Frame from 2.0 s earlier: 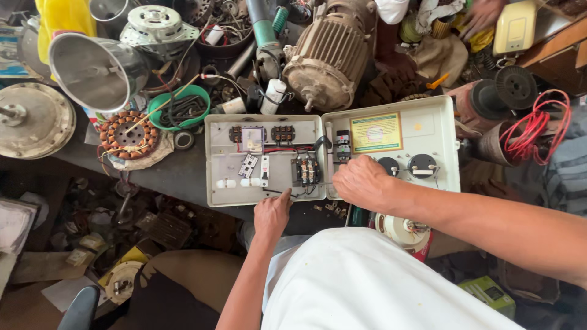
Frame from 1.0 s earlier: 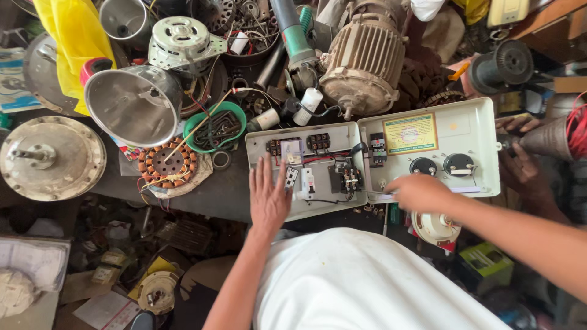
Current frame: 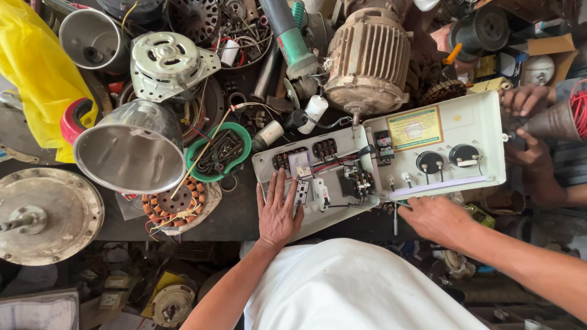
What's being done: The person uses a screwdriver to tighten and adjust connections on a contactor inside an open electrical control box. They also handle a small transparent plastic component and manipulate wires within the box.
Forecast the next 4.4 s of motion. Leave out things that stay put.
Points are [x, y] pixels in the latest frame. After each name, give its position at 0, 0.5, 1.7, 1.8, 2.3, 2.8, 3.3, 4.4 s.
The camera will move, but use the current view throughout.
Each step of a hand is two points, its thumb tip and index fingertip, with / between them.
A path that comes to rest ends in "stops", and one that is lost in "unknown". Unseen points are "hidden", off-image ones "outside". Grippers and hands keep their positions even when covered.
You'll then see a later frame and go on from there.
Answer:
long green-handled screwdriver: [407, 206] [414, 208] [410, 217] [405, 219] [406, 226] [410, 232] [410, 231] [402, 217]
right hand: [422, 219]/[413, 210] [422, 220]/[415, 208] [422, 232]/[415, 221] [416, 234]/[412, 227] [400, 229]/[398, 218] [403, 224]/[394, 215] [412, 243]/[402, 215] [406, 229]/[395, 213]

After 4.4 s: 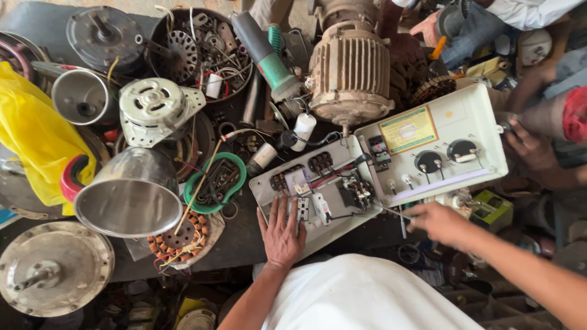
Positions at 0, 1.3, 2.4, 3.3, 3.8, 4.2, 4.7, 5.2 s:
open grey electrical control box: [369, 171] [351, 168] [352, 162] [352, 163] [348, 160] [348, 163] stops
long green-handled screwdriver: [411, 218] [440, 264] [429, 218] hidden hidden hidden hidden hidden
small transparent plastic case: [296, 182] [296, 182] [296, 182] [296, 183] [278, 180] stops
left hand: [300, 223]/[294, 197] [292, 193]/[264, 162] [287, 193]/[271, 163] [296, 189]/[265, 166] [271, 189]/[258, 163] [270, 184]/[252, 164] [271, 180]/[249, 164] [267, 178]/[240, 162]
right hand: [416, 230]/[404, 215] [442, 273]/[434, 260] [420, 224]/[421, 209] [314, 194]/[304, 181] [286, 181]/[284, 174] [282, 184]/[285, 175] [290, 192]/[290, 181] [292, 198]/[283, 165]

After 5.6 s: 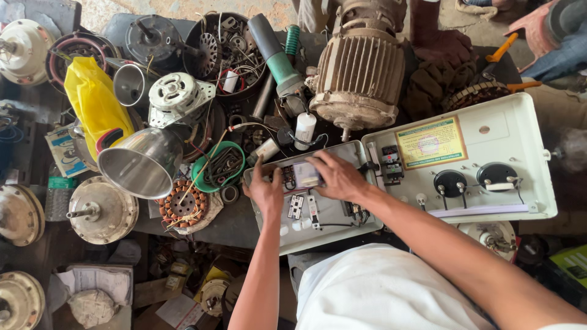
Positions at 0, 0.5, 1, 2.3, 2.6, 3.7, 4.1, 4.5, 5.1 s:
small transparent plastic case: [306, 174] [404, 195] [328, 224] [243, 211] [256, 214] [306, 220] [319, 230] [318, 227] [316, 217]
small yellow and red glue tube: hidden hidden hidden hidden hidden [439, 245] [525, 274] [535, 263] [536, 272]
left hand: [279, 170]/[263, 156] [286, 195]/[277, 181] [318, 204]/[339, 207] [227, 196]/[256, 198] [242, 194]/[268, 201] [317, 226]/[328, 214] [328, 231]/[347, 222] [326, 212]/[345, 223] [324, 202]/[347, 212]
right hand: [313, 191]/[311, 158] [411, 217]/[423, 181] [342, 255]/[344, 215] [284, 231]/[282, 225] [296, 238]/[294, 228] [440, 255]/[452, 261] [513, 292]/[518, 295] [527, 280]/[525, 279] [522, 287]/[518, 283]

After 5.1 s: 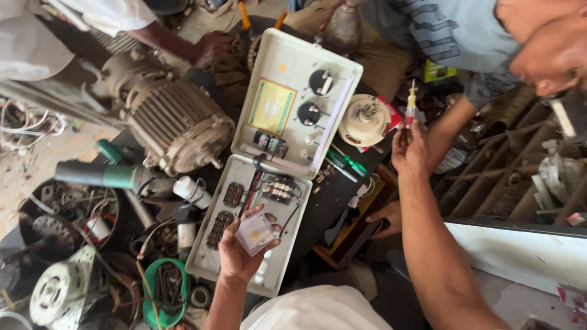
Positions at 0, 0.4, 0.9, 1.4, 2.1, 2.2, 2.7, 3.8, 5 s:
small transparent plastic case: [256, 233] [254, 234] [251, 239] [249, 237] [259, 238] [261, 235] [251, 232] [268, 227] [275, 226]
wooden workbench drawer: [356, 220] [356, 220] [356, 220] [356, 220] [376, 218] [376, 213] [360, 218] hidden hidden
left hand: [233, 220]/[261, 206] [235, 218]/[261, 207] [231, 223]/[260, 213] [228, 222]/[257, 210] [234, 224]/[264, 210] [236, 220]/[267, 207] [228, 218]/[259, 206] [243, 208]/[277, 198] [248, 208]/[283, 201]
right hand: [416, 122]/[413, 122] [415, 130]/[413, 128] [421, 126]/[415, 123] [419, 127]/[412, 124] [391, 212]/[396, 213] [375, 216]/[392, 217] [363, 221]/[389, 213] [351, 188]/[361, 170] [291, 249]/[253, 204]

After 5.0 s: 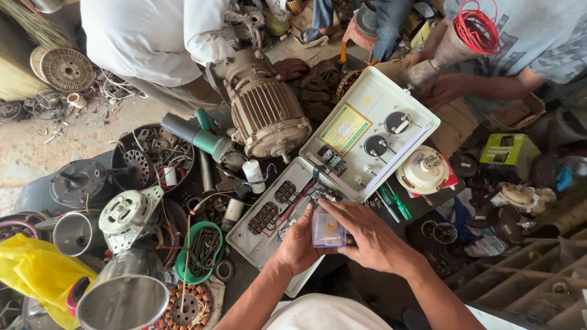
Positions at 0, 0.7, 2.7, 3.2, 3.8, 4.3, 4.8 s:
small transparent plastic case: [328, 227] [318, 227] outside outside hidden hidden hidden
left hand: [307, 205]/[338, 210] [310, 219]/[318, 193] [343, 216]/[363, 236] unknown
right hand: [338, 253]/[323, 199] [316, 248]/[306, 199] outside outside outside outside [532, 244]/[524, 223]

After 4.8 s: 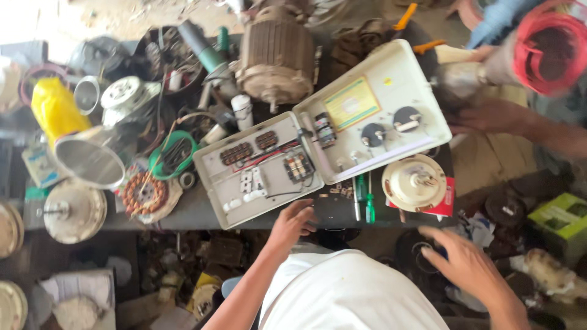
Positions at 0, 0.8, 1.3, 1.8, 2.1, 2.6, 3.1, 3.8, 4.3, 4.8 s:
left hand: [309, 210]/[312, 202] [182, 219]/[180, 201] [218, 177]/[215, 159] [221, 175]/[227, 153] [220, 178]/[225, 152] [221, 179]/[209, 155] [220, 179]/[207, 144] [216, 180]/[217, 146] [213, 173]/[222, 149] [222, 167]/[215, 134]
right hand: [423, 254]/[426, 233] [270, 239]/[270, 224] [283, 206]/[281, 195] [283, 205]/[278, 196] [258, 177]/[254, 174] [233, 170]/[226, 161] [224, 169]/[228, 163] [241, 176]/[236, 169] [239, 173]/[234, 171] [238, 169]/[234, 170]

